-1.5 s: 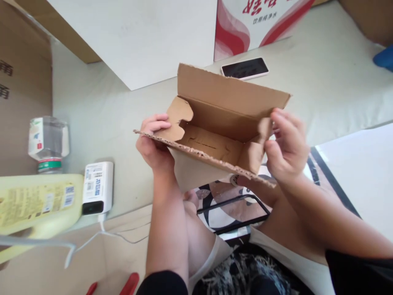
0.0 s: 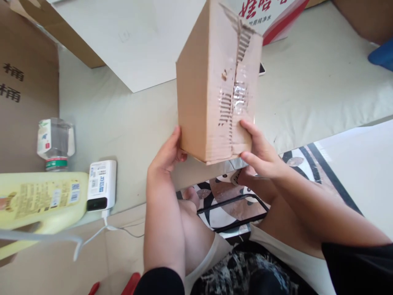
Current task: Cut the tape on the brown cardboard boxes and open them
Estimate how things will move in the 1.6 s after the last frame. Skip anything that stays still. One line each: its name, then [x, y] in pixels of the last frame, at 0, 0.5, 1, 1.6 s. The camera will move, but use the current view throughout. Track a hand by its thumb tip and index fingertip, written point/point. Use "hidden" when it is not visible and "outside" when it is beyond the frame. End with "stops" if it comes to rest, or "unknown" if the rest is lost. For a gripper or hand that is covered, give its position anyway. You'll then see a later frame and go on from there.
brown cardboard box: [218, 86] [196, 141] [193, 147] [196, 145]
left hand: [180, 123]/[195, 139] [141, 131]/[139, 115] [156, 127]/[153, 122] [155, 125]/[154, 124]
right hand: [241, 156]/[236, 122] [240, 165]/[227, 151] [234, 164]/[224, 153] [249, 137]/[250, 123]

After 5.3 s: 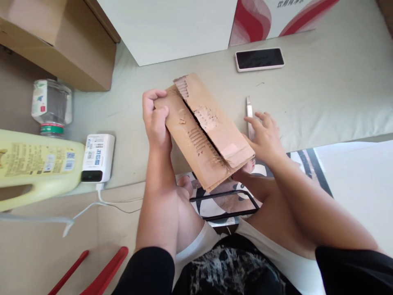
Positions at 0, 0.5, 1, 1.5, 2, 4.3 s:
brown cardboard box: [203, 131] [176, 130] [212, 121] [224, 110] [210, 104] [196, 113]
left hand: [167, 110]/[163, 97] [127, 100]/[129, 99] [169, 101]/[171, 105] [163, 101]/[175, 107] [160, 102]/[165, 104] unknown
right hand: [239, 134]/[243, 120] [228, 146]/[218, 150] [266, 127]/[249, 109] [281, 119]/[272, 105] [248, 136]/[260, 100] [263, 113]/[265, 113]

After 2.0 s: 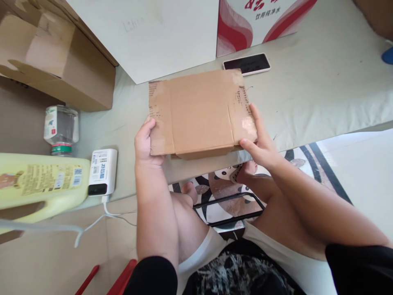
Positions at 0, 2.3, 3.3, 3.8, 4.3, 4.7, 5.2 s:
brown cardboard box: [201, 113] [189, 122] [196, 123] [335, 52] outside hidden hidden
right hand: [239, 140]/[247, 105] [252, 117]/[255, 115] [239, 129]/[242, 134] [330, 114]/[341, 118] [387, 24]/[380, 20] [295, 68]/[293, 73] [114, 89]/[104, 87]

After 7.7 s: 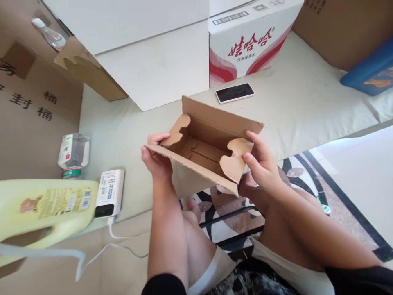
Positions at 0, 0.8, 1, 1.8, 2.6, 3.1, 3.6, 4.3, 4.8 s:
brown cardboard box: [208, 143] [193, 148] [196, 134] [201, 123] [203, 121] [201, 125] [218, 126] [200, 149] [206, 147]
white utility knife: [228, 142] [228, 142] [228, 142] [228, 142] [228, 142] [228, 142] [232, 139] [236, 136] [267, 141]
right hand: [243, 154]/[247, 132] [243, 149]/[235, 138] [234, 161]/[219, 148] [233, 167]/[224, 149] [226, 171]/[220, 153] [229, 161]/[228, 147] [244, 148]/[238, 127] [238, 146]/[239, 135] [269, 159]/[259, 146]

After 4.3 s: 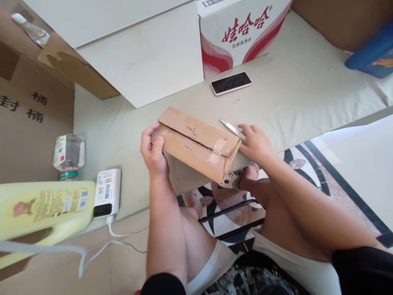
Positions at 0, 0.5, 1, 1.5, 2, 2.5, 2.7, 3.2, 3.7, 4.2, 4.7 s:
white utility knife: [233, 129] [257, 136] [263, 156] [271, 184] [262, 172] [269, 169] [253, 167] [259, 165] [261, 164] [258, 169] [261, 171]
right hand: [235, 139]/[235, 128] [265, 152]/[254, 138] unknown

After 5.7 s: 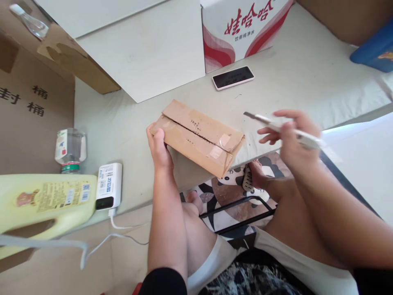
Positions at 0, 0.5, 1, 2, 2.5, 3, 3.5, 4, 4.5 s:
brown cardboard box: [198, 138] [184, 139] [197, 129] [201, 120] [202, 129] [189, 131] [185, 122] [262, 94] outside
white utility knife: [284, 130] [245, 109] stops
left hand: [158, 129]/[158, 127] [140, 129]/[158, 127] unknown
right hand: [276, 125]/[269, 121] [236, 141]/[227, 135] [232, 144]/[228, 120] [234, 134]/[245, 113] [244, 125]/[241, 121] [248, 119]/[248, 115] [235, 132]/[240, 138] [303, 122]/[301, 127] [345, 16]/[336, 37]

